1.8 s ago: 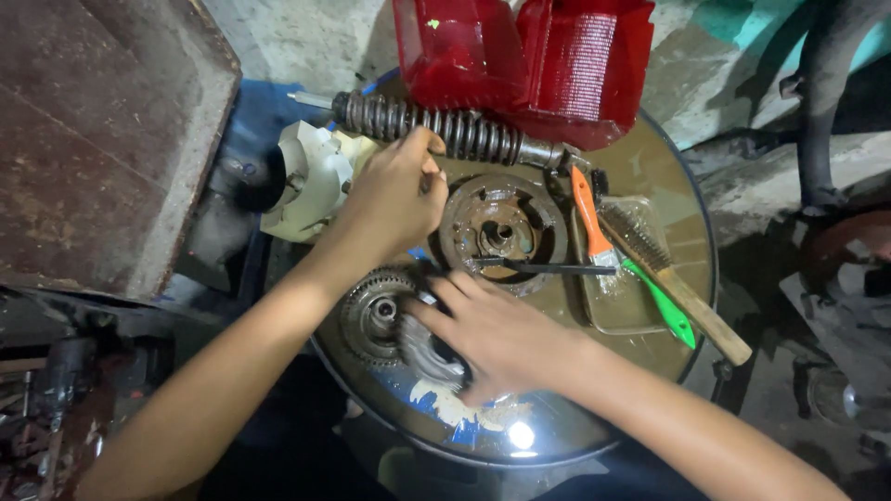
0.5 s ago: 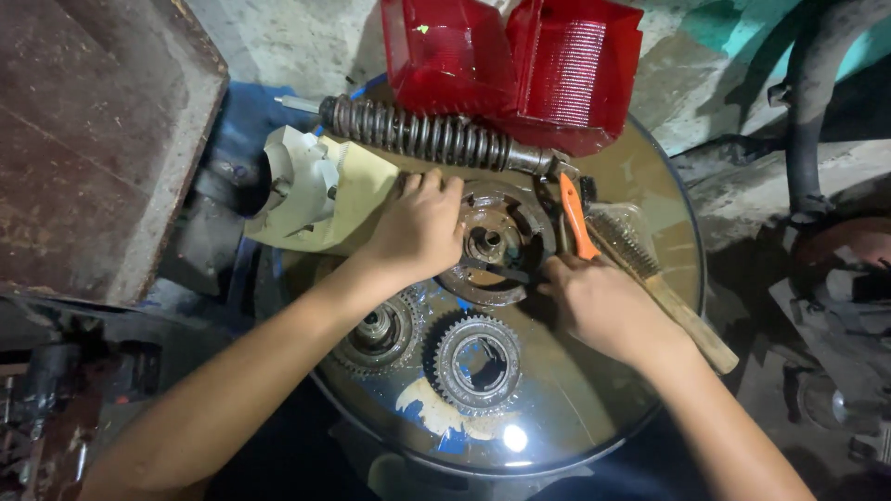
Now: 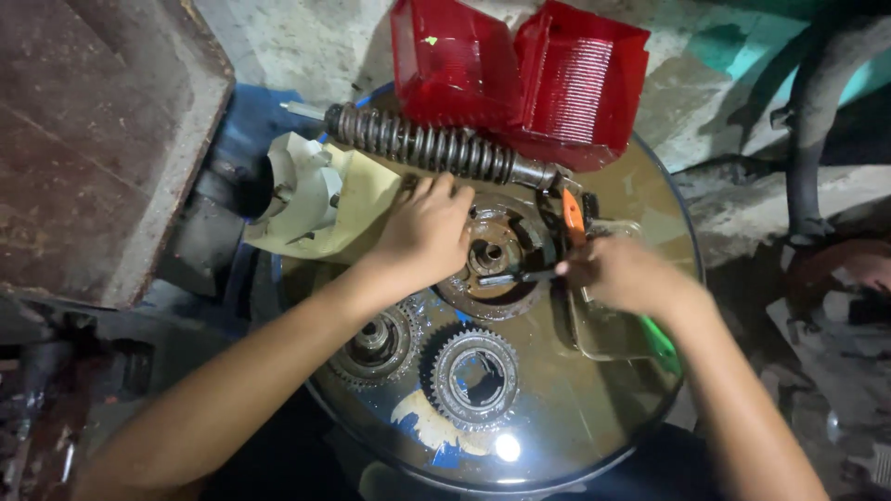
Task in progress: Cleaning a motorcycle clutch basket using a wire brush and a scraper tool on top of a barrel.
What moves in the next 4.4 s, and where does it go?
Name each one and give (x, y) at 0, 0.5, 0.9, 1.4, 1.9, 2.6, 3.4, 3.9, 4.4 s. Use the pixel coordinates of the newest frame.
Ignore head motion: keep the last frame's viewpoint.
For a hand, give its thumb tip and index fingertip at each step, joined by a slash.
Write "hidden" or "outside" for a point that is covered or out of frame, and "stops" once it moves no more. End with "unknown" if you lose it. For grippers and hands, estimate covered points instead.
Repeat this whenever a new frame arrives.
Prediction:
thin black brush: (536, 274) (528, 282) (549, 268) (542, 267) (526, 282) (541, 277) (541, 278) (522, 285) (519, 288)
left hand: (460, 227)/(467, 201) (465, 250)/(484, 238) (464, 253)/(482, 239) (449, 248)/(484, 232) (449, 243)/(487, 226) (450, 250)/(488, 229) (449, 246)/(487, 222) (447, 245)/(489, 218) (444, 248)/(494, 214)
right hand: (584, 301)/(578, 286) (550, 288)/(546, 289) (580, 268)/(577, 282) (574, 271)/(561, 281) (555, 286)/(542, 288) (572, 294)/(570, 278) (561, 277)/(574, 292) (536, 287)/(548, 305) (561, 321)/(530, 277)

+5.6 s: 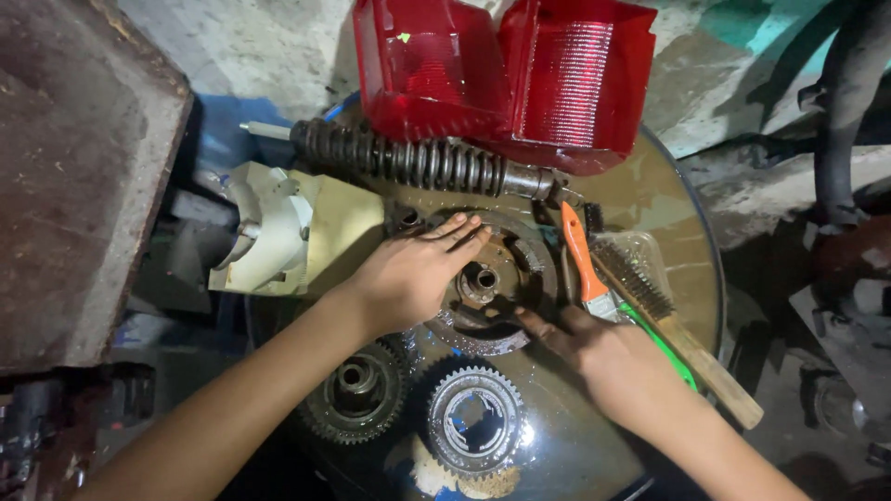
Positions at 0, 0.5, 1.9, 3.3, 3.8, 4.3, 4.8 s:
left hand: (435, 277)/(487, 229) (421, 276)/(495, 231) (452, 265)/(486, 236) (445, 264)/(486, 234) (438, 261)/(485, 213) (443, 272)/(485, 207) (452, 258)/(481, 246)
right hand: (583, 354)/(522, 308) (541, 346)/(516, 310) (579, 356)/(516, 328) (591, 350)/(533, 322) (590, 357)/(545, 325) (578, 352)/(518, 319) (591, 350)/(541, 327)

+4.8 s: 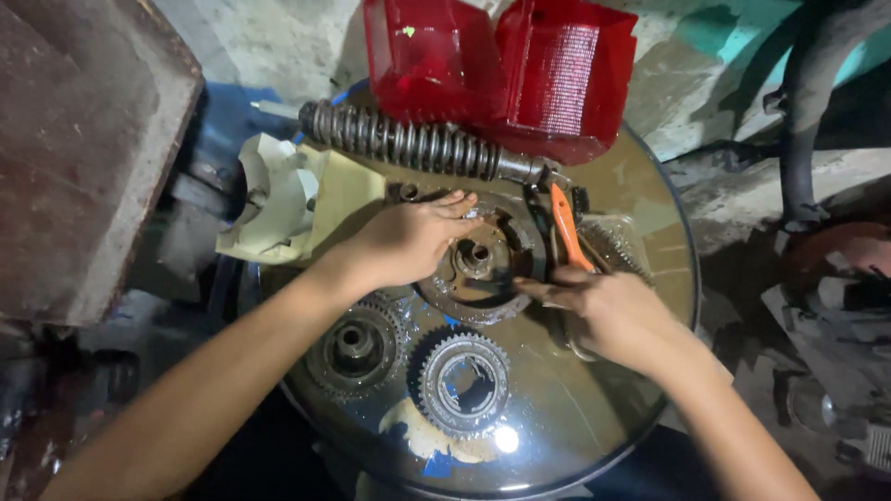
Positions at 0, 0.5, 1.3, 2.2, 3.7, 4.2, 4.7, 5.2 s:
thin black brush: (512, 287) (509, 286) (513, 229) (498, 233) (496, 240) (496, 241) (506, 235) (501, 232)
left hand: (448, 232)/(475, 223) (438, 242)/(469, 241) (444, 286)/(455, 230) (439, 289)/(453, 226) (437, 298)/(455, 214) stops
right hand: (577, 318)/(531, 298) (562, 309)/(515, 297) (549, 265)/(517, 240) (532, 260)/(502, 249) (523, 264)/(503, 258) (543, 265)/(518, 261) (545, 267)/(518, 260) (533, 262)/(514, 256)

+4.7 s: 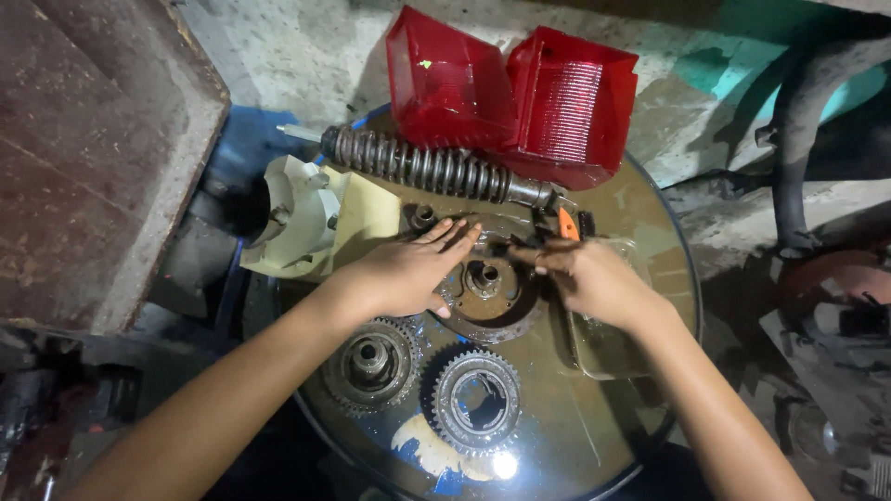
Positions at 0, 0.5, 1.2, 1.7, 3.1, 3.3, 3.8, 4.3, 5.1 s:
thin black brush: (518, 253) (515, 251) (511, 249) (515, 251) (523, 263) (527, 261) (539, 263) stops
left hand: (445, 313)/(469, 234) (445, 314)/(469, 232) (445, 315)/(468, 230) (446, 314)/(468, 231) (443, 312)/(468, 227) (444, 314)/(470, 221) (499, 284)/(489, 261) (489, 281)/(488, 269) (509, 332)/(505, 325)
right hand: (555, 285)/(529, 278) (545, 279)/(526, 274) (553, 281)/(517, 263) (563, 294)/(534, 275) (550, 307)/(530, 281) (557, 293)/(543, 276) (567, 296)/(557, 273) stops

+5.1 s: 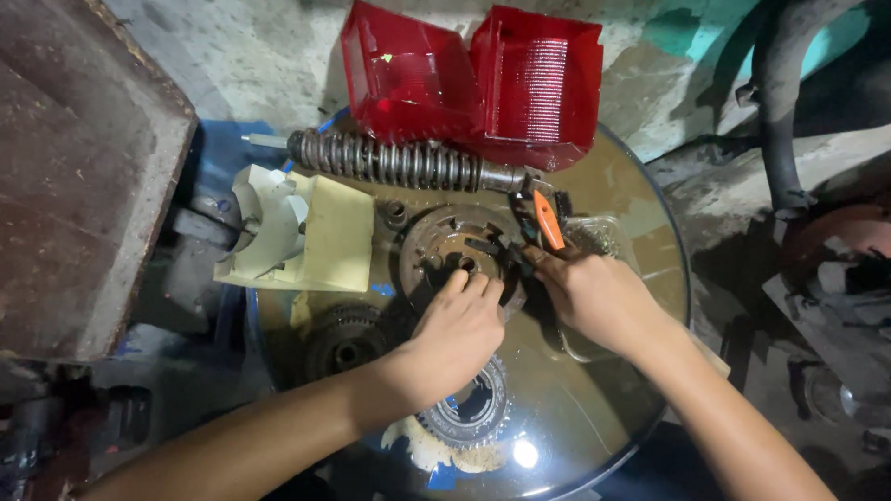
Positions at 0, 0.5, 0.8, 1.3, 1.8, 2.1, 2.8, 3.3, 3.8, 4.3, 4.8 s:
thin black brush: (512, 255) (511, 257) (515, 258) (501, 244) (502, 252) (499, 247) (482, 232) (478, 239) (484, 237) (502, 243) (511, 250)
left hand: (489, 321)/(485, 315) (450, 337)/(450, 320) (442, 331)/(441, 302) (448, 337)/(448, 233) (445, 341)/(452, 232) (448, 341)/(452, 226) (448, 340)/(454, 220) stops
right hand: (545, 279)/(531, 260) (542, 280)/(529, 263) (531, 271)/(537, 267) (517, 249)/(530, 259) (508, 250)/(520, 269) (525, 253)/(541, 261) (502, 242)/(515, 250) (506, 251)/(514, 257) (498, 234)/(512, 251) (529, 268)/(517, 240) (532, 261)/(537, 263)

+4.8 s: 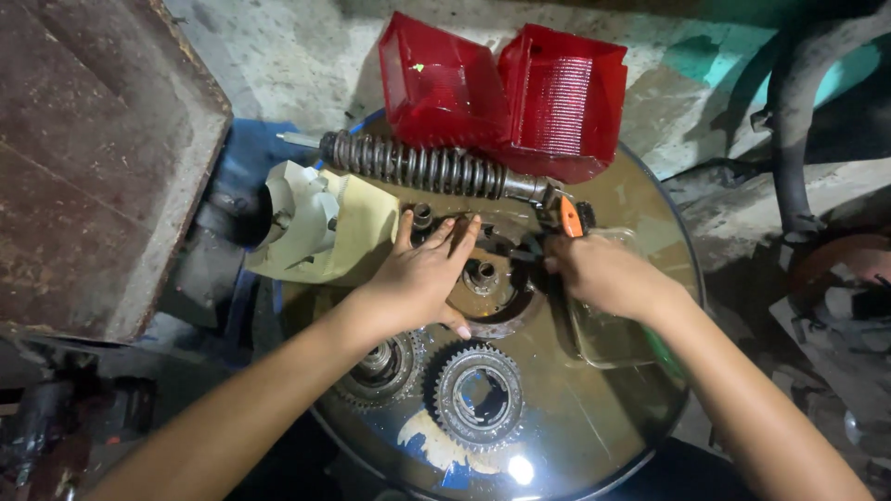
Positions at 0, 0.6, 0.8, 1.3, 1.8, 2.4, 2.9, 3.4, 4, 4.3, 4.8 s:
thin black brush: (532, 256) (521, 217) (514, 225) (522, 249) (519, 254) (517, 257) (522, 258) stops
left hand: (467, 340)/(476, 221) (468, 341)/(476, 218) (467, 338)/(478, 218) (467, 338)/(476, 223) (465, 336)/(480, 235) (455, 346)/(464, 282) (471, 285)/(462, 234) (472, 278)/(462, 228) (482, 294)/(502, 270) (504, 314)/(535, 304) (592, 396)/(595, 346)
right hand: (553, 267)/(557, 270) (537, 235)/(539, 235) (528, 236)/(528, 237) (531, 250)/(543, 258) (530, 254)/(536, 262) (532, 260)/(534, 267) (537, 262)/(544, 269) (535, 264)/(541, 271) (547, 256)/(548, 259) stops

